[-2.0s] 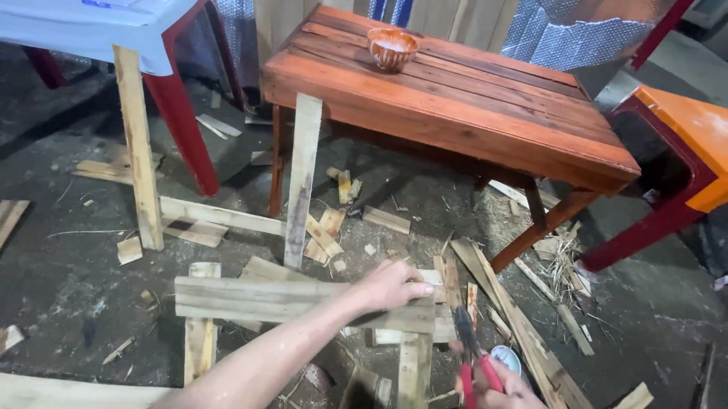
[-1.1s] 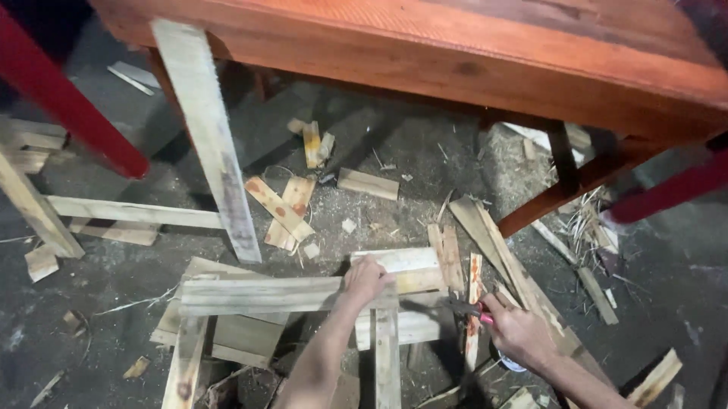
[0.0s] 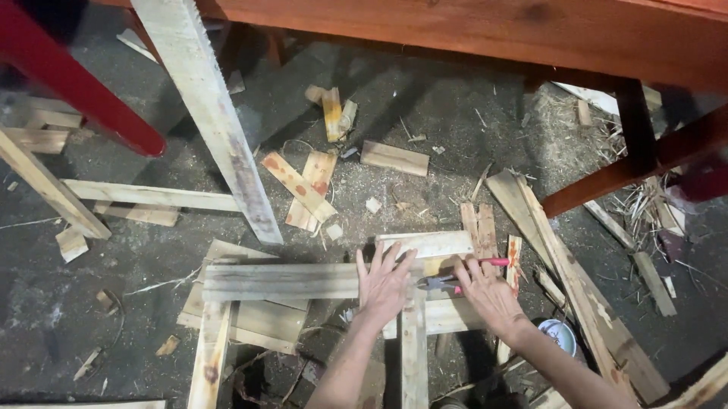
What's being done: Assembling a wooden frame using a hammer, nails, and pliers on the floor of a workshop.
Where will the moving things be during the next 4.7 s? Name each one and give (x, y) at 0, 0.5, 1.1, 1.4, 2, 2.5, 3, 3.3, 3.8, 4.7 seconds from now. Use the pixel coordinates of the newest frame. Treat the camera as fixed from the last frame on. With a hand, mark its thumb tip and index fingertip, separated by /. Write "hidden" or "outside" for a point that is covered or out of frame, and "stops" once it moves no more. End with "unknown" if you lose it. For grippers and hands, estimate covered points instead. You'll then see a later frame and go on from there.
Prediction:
red-handled pliers: (455, 281) (451, 281) (438, 280) (453, 312) (433, 313) (437, 345) (426, 339) (427, 332) (416, 322) (415, 324)
left hand: (415, 278)/(416, 250) (409, 277)/(415, 254) (408, 278)/(414, 255) (406, 281)/(415, 250) (406, 287)/(415, 250) (406, 280)/(411, 246) (402, 279)/(411, 252) (420, 343)/(424, 335) (409, 340)/(413, 333) (383, 339)/(389, 336)
right hand: (504, 282)/(462, 259) (474, 288)/(471, 281) (461, 286)/(467, 279) (453, 302)/(467, 300) (438, 350)/(442, 335) (442, 340)/(428, 342) (433, 338)/(423, 349) (437, 338)/(420, 342) (413, 341)/(406, 342) (394, 349)/(407, 340)

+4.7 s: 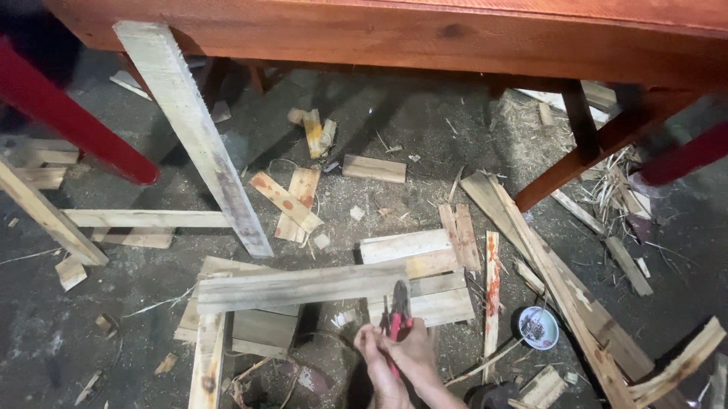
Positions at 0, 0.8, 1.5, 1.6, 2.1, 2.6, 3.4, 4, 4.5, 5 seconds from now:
left hand: (371, 335)/(376, 332) (367, 284)/(368, 258) stops
right hand: (381, 342)/(393, 335) (397, 344)/(412, 330) (415, 347)/(425, 324) (410, 354)/(416, 327) (418, 349)/(428, 321) (419, 323)/(412, 329) (413, 316)/(401, 324) (402, 327)/(392, 319) (388, 338)/(389, 325) (391, 334)/(402, 312)

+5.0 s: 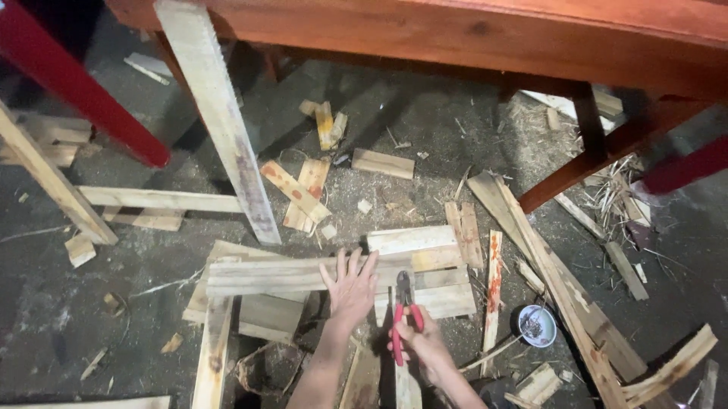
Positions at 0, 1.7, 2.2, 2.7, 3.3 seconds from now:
red-handled pliers: (404, 308) (455, 280) stops
claw hammer: hidden hidden (438, 286) (467, 272) (430, 276)
left hand: (375, 272)/(376, 249) (387, 276)/(378, 250) stops

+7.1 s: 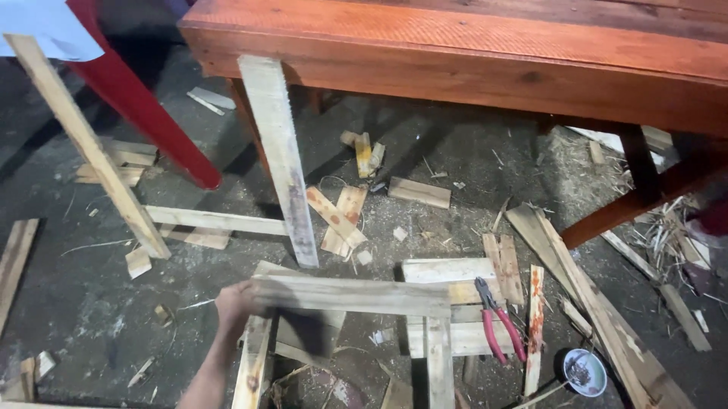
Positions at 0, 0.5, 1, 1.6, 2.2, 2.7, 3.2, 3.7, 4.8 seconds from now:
small bowl of nails: (585, 371) (585, 371) (585, 371) (585, 371) (585, 371) (584, 365) (636, 351) (541, 332) (471, 377)
left hand: (257, 293)/(254, 285) (254, 296)/(249, 292) (248, 296)/(253, 290) (261, 295)/(261, 285) (257, 296)/(249, 283) (258, 297)/(251, 285) (259, 298)/(251, 284) (257, 297)/(250, 283) (456, 358)/(457, 367)

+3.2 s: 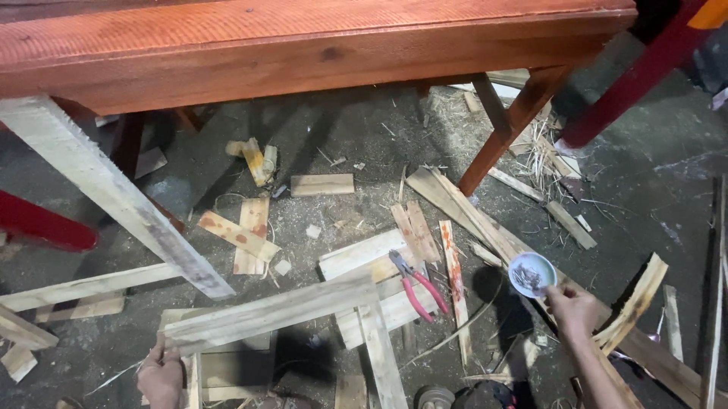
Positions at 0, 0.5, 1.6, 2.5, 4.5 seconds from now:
small bowl of nails: (531, 275) (434, 294) (374, 363) (379, 353) hidden
left hand: (173, 351)/(161, 339) (174, 351)/(162, 338) (354, 352)/(354, 361) (349, 360)/(358, 357) (184, 341)/(181, 336)
right hand: (542, 291)/(547, 294) (464, 302)/(466, 312) (400, 360)/(417, 380) (408, 352)/(420, 368) unknown

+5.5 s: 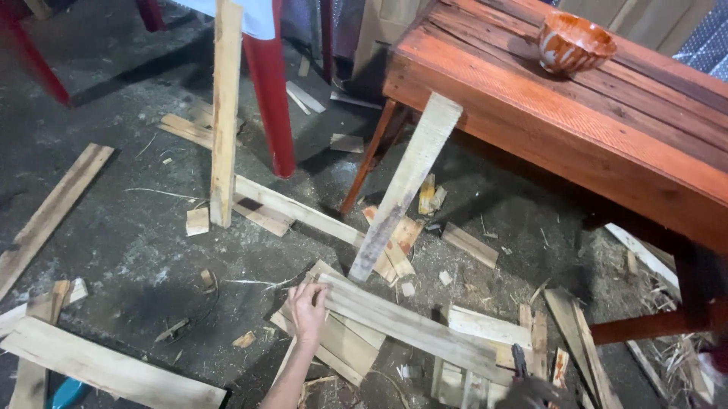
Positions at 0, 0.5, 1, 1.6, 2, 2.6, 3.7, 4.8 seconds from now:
claw hammer: hidden (405, 320) (368, 301) (342, 288) (346, 288) (351, 292) (369, 288) (379, 317)

